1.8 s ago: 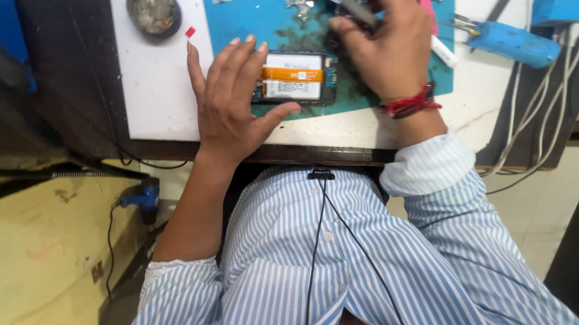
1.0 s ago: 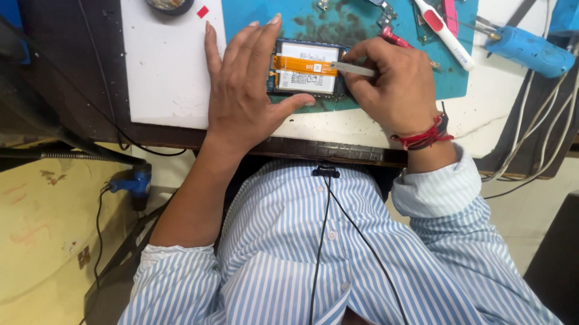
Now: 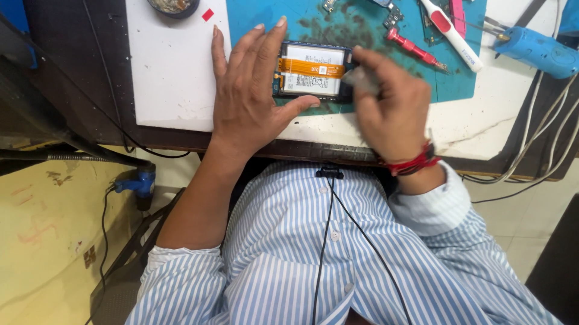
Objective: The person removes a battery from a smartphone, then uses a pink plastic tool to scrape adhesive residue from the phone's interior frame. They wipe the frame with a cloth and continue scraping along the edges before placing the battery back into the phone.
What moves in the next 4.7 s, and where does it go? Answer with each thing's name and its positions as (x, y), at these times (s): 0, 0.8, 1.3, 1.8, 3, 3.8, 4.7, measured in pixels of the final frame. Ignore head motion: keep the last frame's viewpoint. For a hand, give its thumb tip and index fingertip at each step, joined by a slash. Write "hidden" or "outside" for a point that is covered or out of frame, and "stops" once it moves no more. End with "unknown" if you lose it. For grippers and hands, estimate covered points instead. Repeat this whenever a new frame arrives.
smartphone body frame with battery: (299, 70) (302, 73) (299, 75) (306, 83) (340, 80) (346, 78) (346, 78)
pink utility knife: (457, 16) (457, 16) (457, 16) (457, 16) hidden hidden (457, 86)
metal tweezers: (360, 81) (350, 119) (341, 124) (368, 106) hidden hidden hidden
blue electric glue remover tool: (540, 51) (540, 51) (540, 51) (540, 51) (564, 76) hidden (562, 62)
left hand: (321, 108)/(279, 26) (299, 103)/(279, 15) (293, 104)/(276, 16) (283, 116)/(253, 53) (364, 118)/(356, 28) (268, 55)/(281, 18) (293, 67)/(294, 28)
right hand: (362, 74)/(358, 55) (341, 98)/(351, 82) (336, 104)/(343, 89) (368, 96)/(380, 78) (485, 22)/(484, 17) (507, 31)/(504, 33) (436, 71)/(427, 59)

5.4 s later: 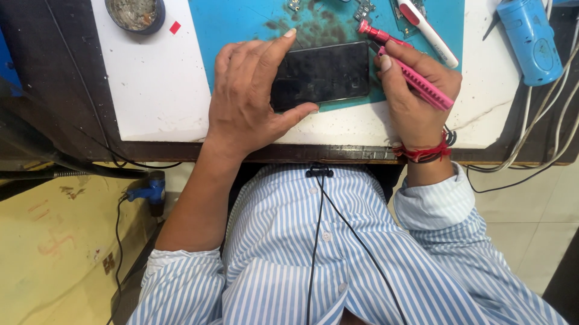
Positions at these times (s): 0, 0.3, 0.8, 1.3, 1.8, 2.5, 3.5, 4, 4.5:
smartphone body frame with battery: (314, 75) (315, 75) (315, 76) (325, 68) (309, 86) (305, 89) (314, 102) (307, 90) (273, 78)
phone display panel with orange ribbon: (314, 75) (315, 75) (315, 76) (330, 68) (332, 91) (326, 97) (330, 119) (307, 101) (243, 93)
pink utility knife: (414, 79) (402, 87) (429, 69) (466, 86) (446, 124) (438, 136) (439, 143) (431, 151) (351, 148)
left hand: (317, 111)/(289, 35) (319, 111)/(290, 34) (319, 112)/(295, 38) (339, 93)/(331, 44) (357, 104)/(336, 99) (354, 111)/(334, 106) (356, 116)/(315, 101) (345, 107)/(282, 79) (264, 86)/(241, 66)
right hand: (385, 58)/(387, 43) (380, 61)/(383, 49) (394, 52)/(387, 44) (423, 67)/(418, 53) (399, 105)/(396, 92) (387, 116)/(388, 100) (381, 126)/(381, 115) (375, 135)/(375, 119) (309, 128)/(312, 113)

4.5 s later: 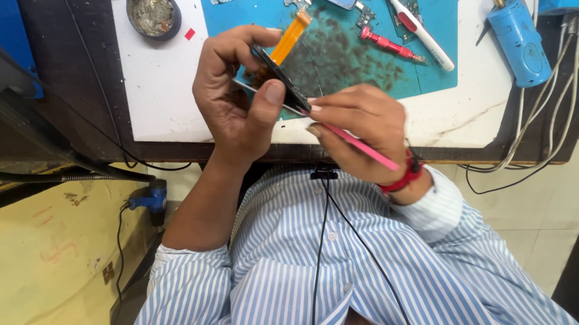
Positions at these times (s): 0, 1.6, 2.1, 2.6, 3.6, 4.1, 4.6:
smartphone body frame with battery: (282, 79) (531, 24) (510, 62) (310, 109) (318, 110) stops
phone display panel with orange ribbon: (255, 91) (288, 88) hidden hidden hidden hidden hidden
pink utility knife: (355, 143) (540, 94) (556, 113) (430, 74) (296, 56) (294, 53) (293, 52)
left hand: (275, 86)/(253, 68) (233, 76)/(260, 42) unknown
right hand: (314, 128)/(317, 112) outside/(544, 78) (533, 89)/(511, 106) (399, 69)/(382, 61) (307, 63)/(302, 50) stops

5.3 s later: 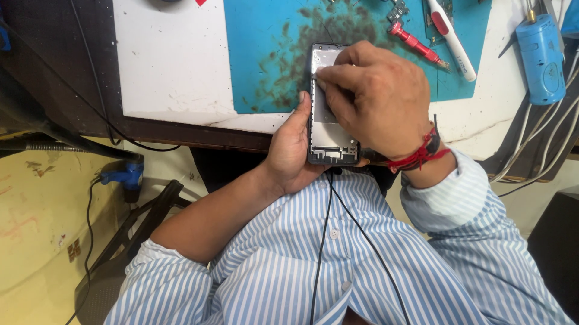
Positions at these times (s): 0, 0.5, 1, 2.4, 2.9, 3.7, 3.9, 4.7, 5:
smartphone body frame with battery: (329, 107) (333, 94) (333, 98) (333, 104) (329, 95) (320, 86) (290, 60) (323, 78) (306, 79)
pink utility knife: (315, 77) (312, 107) (310, 141) hidden hidden (398, 86) (421, 96) (364, 98) (338, 79)
left hand: (302, 93)/(351, 97) (299, 93)/(345, 97) (298, 90)/(345, 94) (301, 92)/(355, 98) (301, 93)/(347, 96) (288, 94)/(338, 90) (314, 121)/(287, 44) (332, 110)/(280, 34) (320, 113)/(282, 31)
right hand: (325, 83)/(323, 72) (323, 119)/(316, 106) (323, 159)/(313, 145) (335, 50)/(329, 46) (329, 104)/(319, 96) (397, 97)/(393, 84) (400, 86)/(408, 87) (341, 94)/(344, 81) (320, 77)/(319, 64)

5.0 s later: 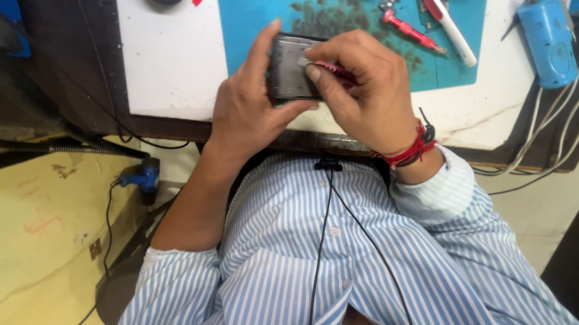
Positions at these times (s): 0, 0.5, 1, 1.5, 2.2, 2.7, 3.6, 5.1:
smartphone body frame with battery: (303, 72) (340, 59) (341, 57) (342, 58) (342, 62) stops
pink utility knife: (335, 70) (295, 73) (292, 68) (287, 74) (287, 76) (289, 84) (291, 84) hidden
left hand: (319, 107)/(276, 24) (299, 95)/(276, 29) (296, 88)/(281, 33) (296, 90)/(282, 32) (297, 94)/(283, 35) (301, 100)/(285, 40) (301, 102)/(284, 39) (306, 98)/(282, 38)
right hand: (316, 70)/(315, 56) (299, 73)/(295, 62) (297, 72)/(294, 62) (298, 77)/(294, 70) (298, 84)/(294, 80) (300, 90)/(296, 84) (303, 90)/(298, 84) (309, 93)/(294, 89)

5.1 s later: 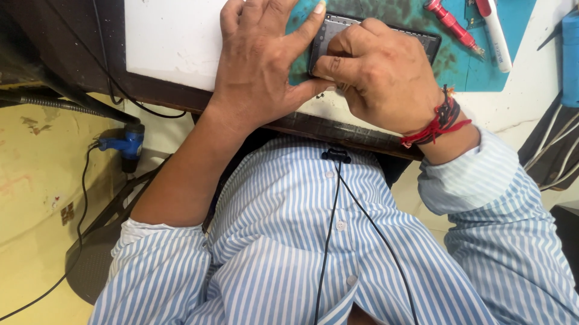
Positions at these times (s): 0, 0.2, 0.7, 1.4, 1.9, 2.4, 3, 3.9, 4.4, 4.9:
pink utility knife: hidden (424, 38) (321, 68) hidden hidden hidden hidden hidden hidden hidden
left hand: (329, 85)/(316, 12) (329, 86)/(316, 12) (325, 86)/(318, 14) (329, 91)/(311, 17) stops
right hand: (336, 79)/(322, 72) (338, 79)/(325, 72) (336, 74)/(327, 65) (343, 19)/(343, 10) (339, 24)/(335, 14) (340, 23)/(338, 14) (340, 27)/(337, 19) (340, 39)/(335, 33) (337, 45)/(334, 37) (333, 55)/(332, 46)

